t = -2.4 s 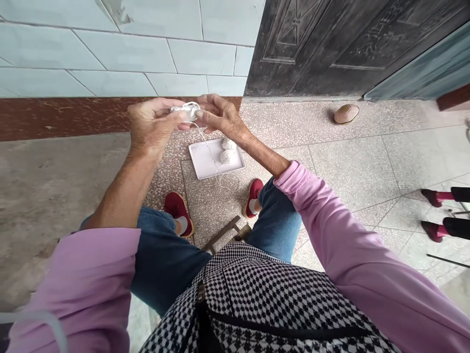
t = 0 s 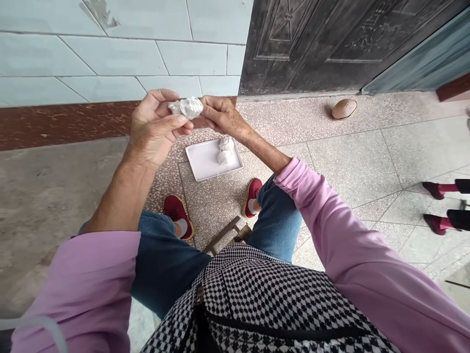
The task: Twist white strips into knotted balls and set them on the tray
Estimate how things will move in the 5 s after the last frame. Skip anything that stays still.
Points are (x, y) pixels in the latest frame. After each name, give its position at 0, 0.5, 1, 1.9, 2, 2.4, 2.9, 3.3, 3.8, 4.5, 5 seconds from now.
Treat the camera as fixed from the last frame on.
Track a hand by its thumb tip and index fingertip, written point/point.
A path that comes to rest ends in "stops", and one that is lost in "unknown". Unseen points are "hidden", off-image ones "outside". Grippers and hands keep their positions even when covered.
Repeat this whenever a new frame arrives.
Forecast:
white wound strip bundle: (187, 108) (186, 115) (189, 115) (193, 125) (192, 130) (202, 128) (204, 140) (189, 116) (186, 119) (183, 112) (177, 114)
left hand: (191, 119)/(174, 107) (192, 127)/(182, 108) (193, 125)/(187, 120) (189, 136)/(185, 137) (187, 141)/(182, 138) (196, 140)/(193, 143) (193, 147)/(193, 148) (192, 128)/(191, 129) (191, 135)/(194, 119) (197, 125)/(190, 121) (185, 124)/(178, 117)
right hand: (186, 100)/(195, 121) (167, 108)/(183, 122) (179, 115)/(187, 129) (196, 148)/(197, 155) (193, 146)/(194, 153) (195, 115)/(207, 140) (191, 123)/(205, 137) (189, 125)/(195, 133) (169, 118)/(195, 134) (177, 110)/(195, 127) (197, 127)/(202, 139)

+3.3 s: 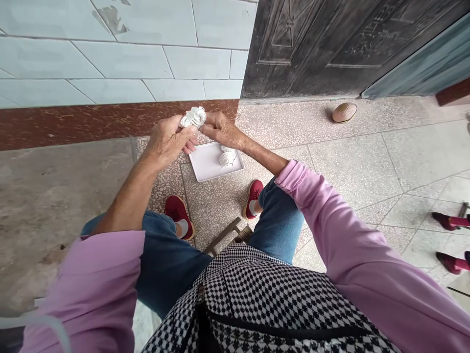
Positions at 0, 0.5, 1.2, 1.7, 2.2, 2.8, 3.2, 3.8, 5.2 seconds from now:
white wound strip bundle: (194, 118) (191, 120) (189, 114) (182, 115) (204, 142) (191, 132) (207, 134) (191, 118) (177, 115)
left hand: (196, 129)/(195, 130) (195, 136)/(198, 120) (202, 126)/(195, 122) (190, 125)/(183, 118) (201, 147)/(198, 141) (192, 139)/(191, 133) (202, 143)/(198, 133) (190, 131)/(190, 118) (189, 117)/(172, 117)
right hand: (194, 127)/(198, 134) (175, 119)/(199, 135) (183, 112)/(200, 128) (201, 128)/(206, 139) (198, 122)/(209, 133) (196, 140)/(206, 148) (188, 116)/(207, 127) (177, 125)/(201, 139) (183, 116)/(197, 136)

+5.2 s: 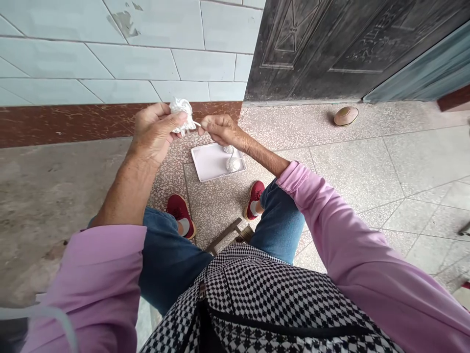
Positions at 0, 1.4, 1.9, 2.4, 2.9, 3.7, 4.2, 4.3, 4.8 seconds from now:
white wound strip bundle: (182, 115) (187, 118) (202, 128) (183, 113) (202, 128) (198, 130) (194, 118) (190, 117) (185, 118)
left hand: (194, 117)/(177, 116) (194, 124)/(176, 119) (206, 137)/(196, 128) (191, 115)/(173, 112) (200, 137)/(197, 128) (198, 139)/(192, 130) (197, 126)/(184, 119) (195, 122)/(180, 114) (192, 123)/(183, 113)
right hand: (188, 116)/(201, 136) (184, 133)/(203, 140) (185, 93)/(213, 124) (178, 135)/(198, 145) (199, 105)/(213, 123) (192, 115)/(208, 132) (173, 111)/(201, 129) (172, 117)/(197, 136) (181, 134)/(199, 147)

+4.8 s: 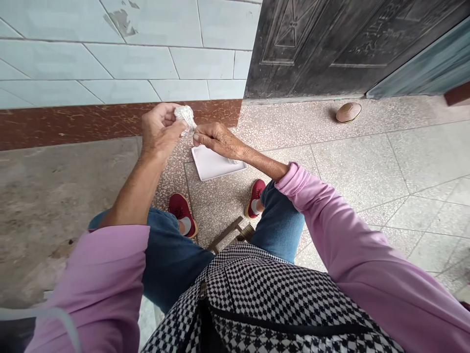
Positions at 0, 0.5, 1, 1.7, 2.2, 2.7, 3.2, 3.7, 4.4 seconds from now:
white wound strip bundle: (184, 118) (205, 133) (184, 110) (169, 108) (157, 107) (198, 133) (181, 119) (194, 121) (199, 126)
left hand: (192, 122)/(183, 112) (203, 143)/(203, 129) (192, 118)/(173, 109) (179, 110)/(164, 109) (164, 108)/(147, 106) (202, 139)/(195, 130) (190, 126)/(174, 116) (198, 126)/(183, 118) (201, 130)/(194, 121)
right hand: (181, 134)/(199, 147) (186, 106)/(212, 122) (176, 119)/(194, 135) (185, 117)/(193, 136) (190, 115)/(199, 133) (188, 108)/(206, 128) (176, 131)/(196, 146) (189, 118)/(200, 135) (190, 100)/(203, 127)

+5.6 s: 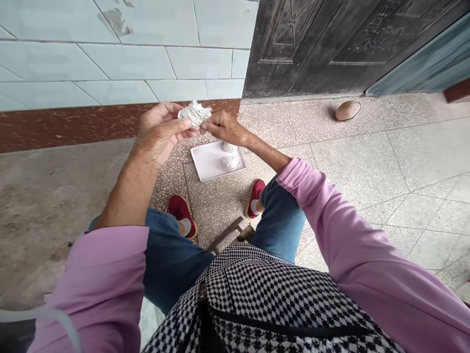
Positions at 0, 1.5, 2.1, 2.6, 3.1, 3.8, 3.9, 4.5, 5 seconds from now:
white wound strip bundle: (194, 115) (186, 120) (198, 120) (188, 106) (174, 110) (192, 115) (188, 114) (182, 113) (191, 118)
left hand: (191, 128)/(182, 114) (190, 129)/(181, 119) (192, 128)/(184, 117) (187, 122)/(173, 113) (183, 113)/(171, 113) (196, 125)/(186, 117) (194, 122)/(182, 113) (193, 123)/(176, 112) (196, 130)/(185, 112)
right hand: (198, 125)/(203, 136) (184, 125)/(195, 137) (185, 106)/(198, 119) (168, 112)/(194, 127) (183, 128)/(192, 139) unknown

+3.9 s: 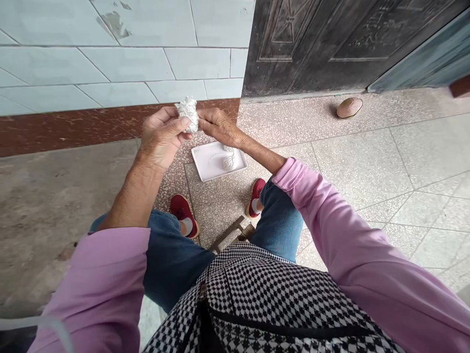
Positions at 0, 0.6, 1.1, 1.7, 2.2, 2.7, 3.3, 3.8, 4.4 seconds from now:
white wound strip bundle: (187, 115) (181, 114) (190, 118) (174, 116) (194, 124) (178, 118) (193, 127) (193, 125) (184, 124)
left hand: (193, 123)/(181, 114) (192, 124)/(176, 113) (195, 130)/(183, 113) (188, 119)/(161, 112) (195, 137)/(188, 112) (185, 128)/(168, 113) (194, 134)/(185, 121) (195, 130)/(181, 119) (193, 130)/(179, 119)
right hand: (175, 110)/(198, 131) (178, 117)/(197, 134) (181, 101)/(200, 124) (172, 138)/(191, 150) (181, 103)/(203, 122) (188, 135)/(197, 145) (182, 96)/(207, 124) (183, 95)/(200, 118) (185, 117)/(199, 130)

